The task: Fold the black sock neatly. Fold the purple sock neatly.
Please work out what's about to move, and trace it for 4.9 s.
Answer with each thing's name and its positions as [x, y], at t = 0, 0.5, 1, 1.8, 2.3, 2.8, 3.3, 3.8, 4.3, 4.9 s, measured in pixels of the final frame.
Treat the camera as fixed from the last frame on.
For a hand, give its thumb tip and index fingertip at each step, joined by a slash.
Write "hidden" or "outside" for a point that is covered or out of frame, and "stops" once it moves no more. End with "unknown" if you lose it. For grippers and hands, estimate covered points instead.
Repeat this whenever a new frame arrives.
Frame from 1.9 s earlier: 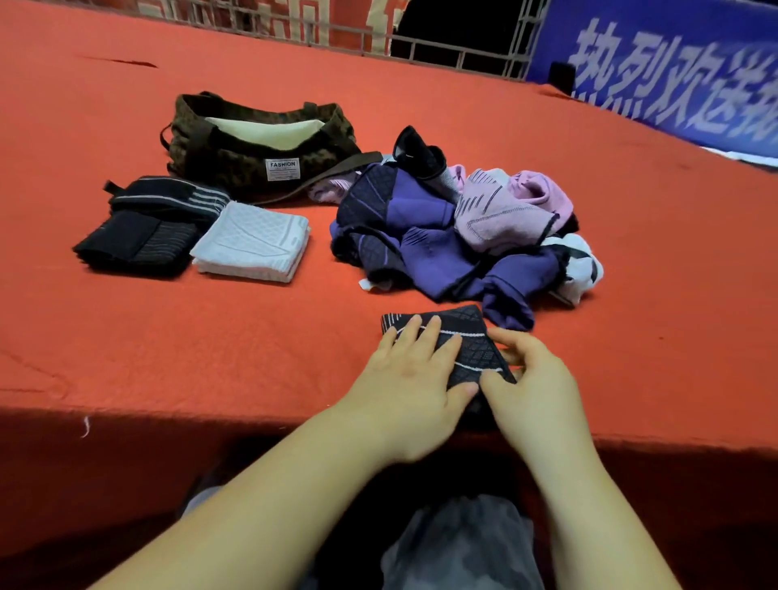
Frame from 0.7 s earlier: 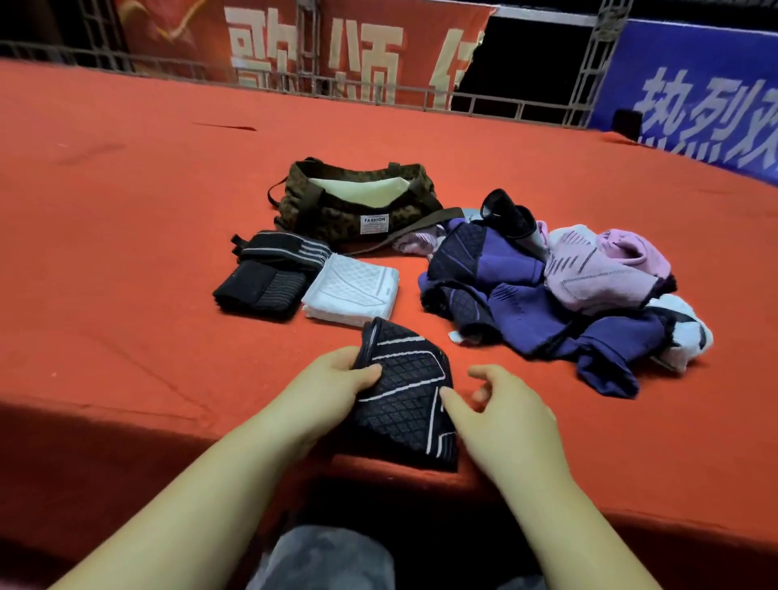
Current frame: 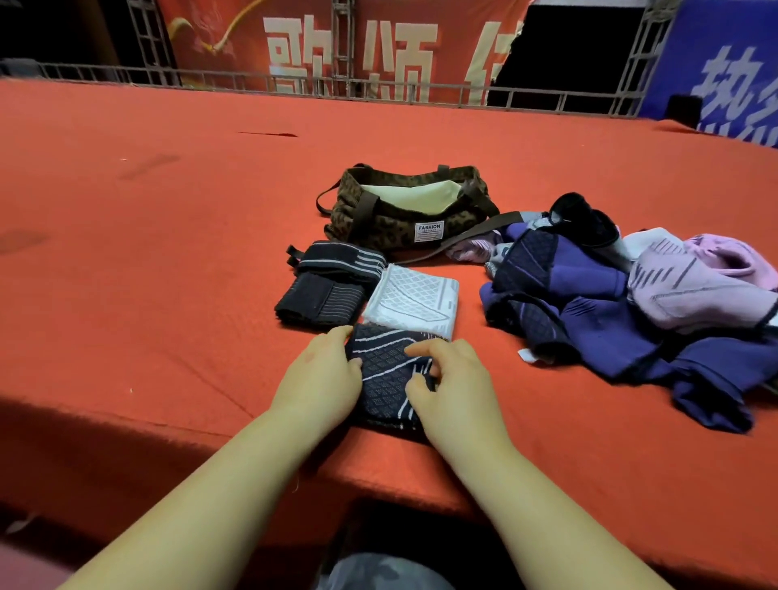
dark sock with purple pattern and lining: [532, 326] [532, 326] [532, 326] [542, 330] [544, 317] [567, 332] [590, 351] [576, 346] [586, 342] [557, 344]
left hand: [356, 353]/[349, 319] [343, 356]/[352, 331] [376, 382]/[372, 334] [544, 310]/[541, 331] [531, 301]/[557, 289] [539, 291]/[559, 300] [589, 331]/[599, 323] [551, 303]/[570, 291] [541, 302]/[551, 265] [553, 302]/[562, 314]
right hand: [417, 374]/[401, 346] [422, 375]/[402, 351] [390, 388]/[392, 341] [541, 352]/[543, 331] [577, 320]/[574, 288] [605, 312]/[602, 290] [611, 305]/[616, 286] [615, 309]/[600, 314] [681, 298]/[653, 319] [603, 308]/[603, 306]

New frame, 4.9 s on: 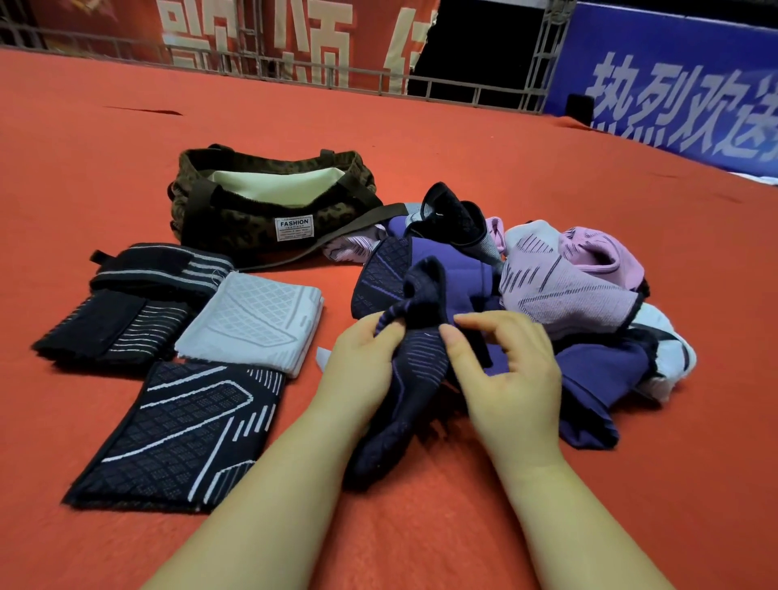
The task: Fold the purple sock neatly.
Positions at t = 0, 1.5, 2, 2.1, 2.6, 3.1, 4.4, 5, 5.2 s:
dark sock with purple pattern and lining: [416, 365] hidden hidden hidden [423, 411] [446, 511] [488, 537] [514, 502] [513, 500]

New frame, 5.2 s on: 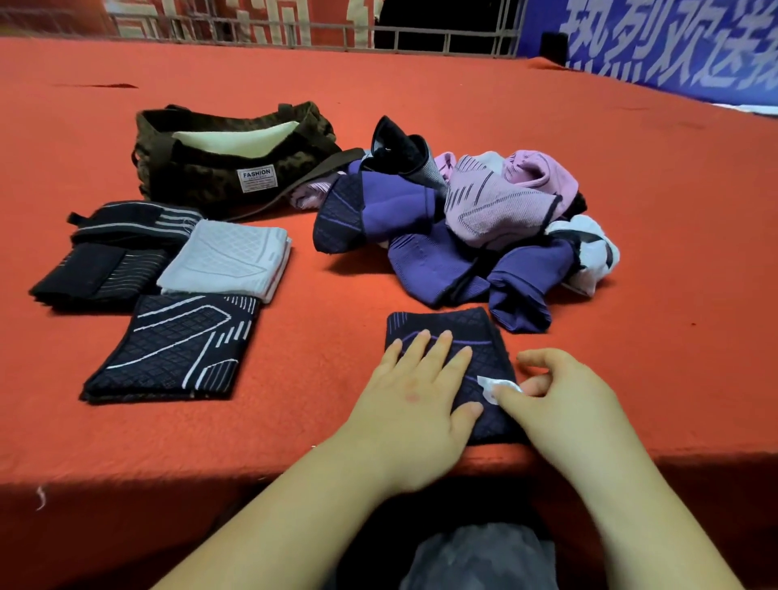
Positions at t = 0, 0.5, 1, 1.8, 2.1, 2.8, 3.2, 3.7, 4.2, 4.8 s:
dark sock with purple pattern and lining: [456, 369] [459, 341] [321, 347] [171, 323] [172, 334] [182, 337] [166, 339] stops
dark sock with purple pattern and lining: [435, 265] [435, 265] [435, 265] [435, 265] [435, 265] [435, 265] [435, 265] [426, 255] [410, 257] [404, 259]
left hand: [478, 409]/[472, 333] [493, 336]/[490, 389] [304, 344]/[333, 317] [104, 340]/[138, 328] [95, 340]/[113, 283] [166, 357]/[175, 298] [323, 312]/[333, 265] [414, 264]/[401, 272] [376, 246]/[389, 239] [375, 249]/[372, 239]
right hand: [490, 384]/[509, 351] [453, 374]/[454, 337] [333, 336]/[350, 300] [201, 332]/[227, 302] [208, 336]/[222, 275] [183, 357]/[190, 303] [367, 312]/[380, 293] [435, 284]/[436, 279] [427, 265]/[439, 229] [438, 280]/[434, 243]

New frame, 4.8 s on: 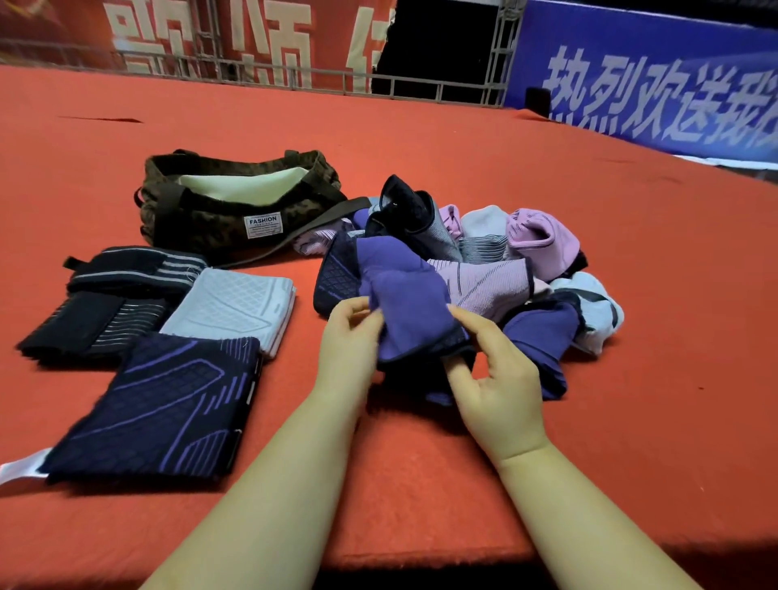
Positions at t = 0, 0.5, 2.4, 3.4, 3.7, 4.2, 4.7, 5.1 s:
dark sock with purple pattern and lining: [416, 322] [440, 339] [434, 432] [449, 437] [438, 452] [438, 487] [420, 518] [423, 527]
left hand: [384, 308]/[381, 297] [441, 330]/[447, 321] [336, 385]/[346, 388] [327, 380]/[334, 372] [289, 390]/[309, 386] [340, 412]/[276, 331] [295, 503]/[317, 465] [265, 469]/[278, 443]
right hand: [452, 347]/[447, 307] [461, 339]/[468, 309] [545, 356]/[525, 374] [549, 410]/[547, 411] [560, 379]/[559, 386] [532, 390]/[567, 349] [530, 520]/[531, 482] [574, 497]/[571, 482]

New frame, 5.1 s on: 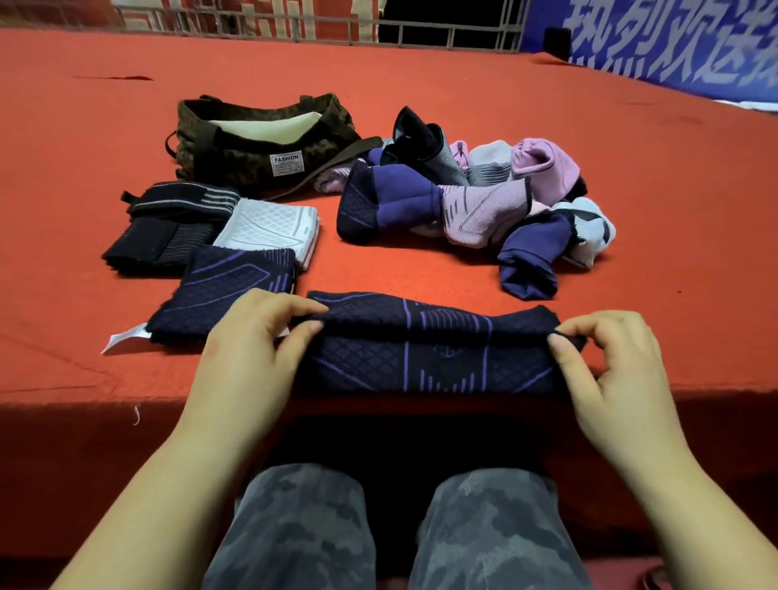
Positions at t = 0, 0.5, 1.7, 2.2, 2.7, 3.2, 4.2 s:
dark sock with purple pattern and lining: [435, 347] [431, 340] [428, 340] [414, 344] [382, 338] [355, 332] [368, 334]
left hand: [315, 323]/[324, 305] [313, 255]/[308, 256] [333, 364]/[319, 327] [518, 394]/[512, 343] [458, 336]/[453, 325] [297, 357]/[297, 355] [325, 350]/[307, 363]
right hand: [551, 338]/[551, 334] [528, 263]/[538, 275] [345, 403]/[349, 312] [510, 349]/[534, 327] [470, 277]/[457, 272] [302, 343]/[276, 364] [383, 329]/[401, 328]

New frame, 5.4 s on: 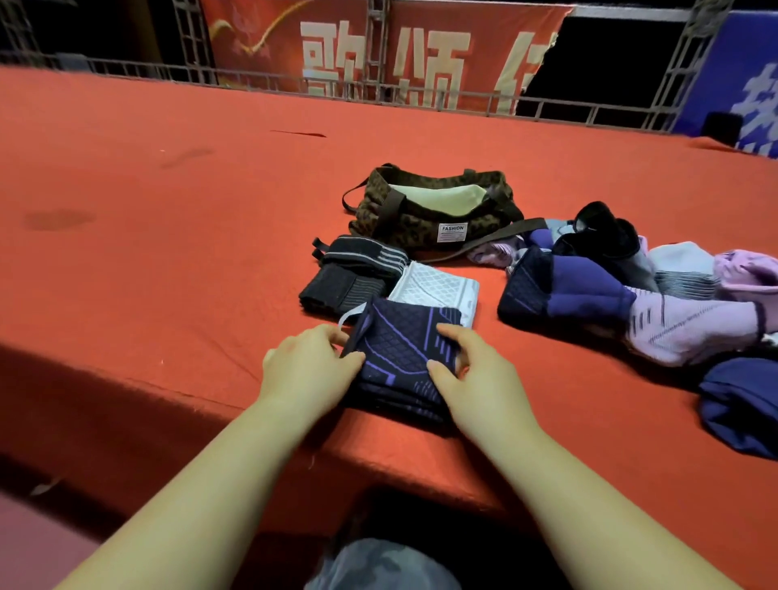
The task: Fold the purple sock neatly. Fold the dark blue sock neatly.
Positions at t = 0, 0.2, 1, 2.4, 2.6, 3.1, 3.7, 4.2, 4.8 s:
dark blue sock with purple pattern: [742, 405] [742, 405] [742, 405] [645, 419] [614, 413] [628, 419] [623, 389] [616, 421] [641, 421]
left hand: [365, 350]/[353, 340] [362, 362]/[380, 327] [540, 378]/[562, 334] [589, 384]/[617, 375] [580, 384]/[586, 367] [624, 384]/[621, 409] [496, 325]/[527, 335] [582, 378]/[572, 380] [541, 389]/[536, 349]
right hand: [428, 359]/[435, 320] [426, 360]/[430, 308] [580, 396]/[577, 361] [729, 397]/[723, 384] [679, 387]/[671, 381] [660, 364]/[675, 394] outside [711, 410]/[718, 391] [766, 398]/[762, 406]

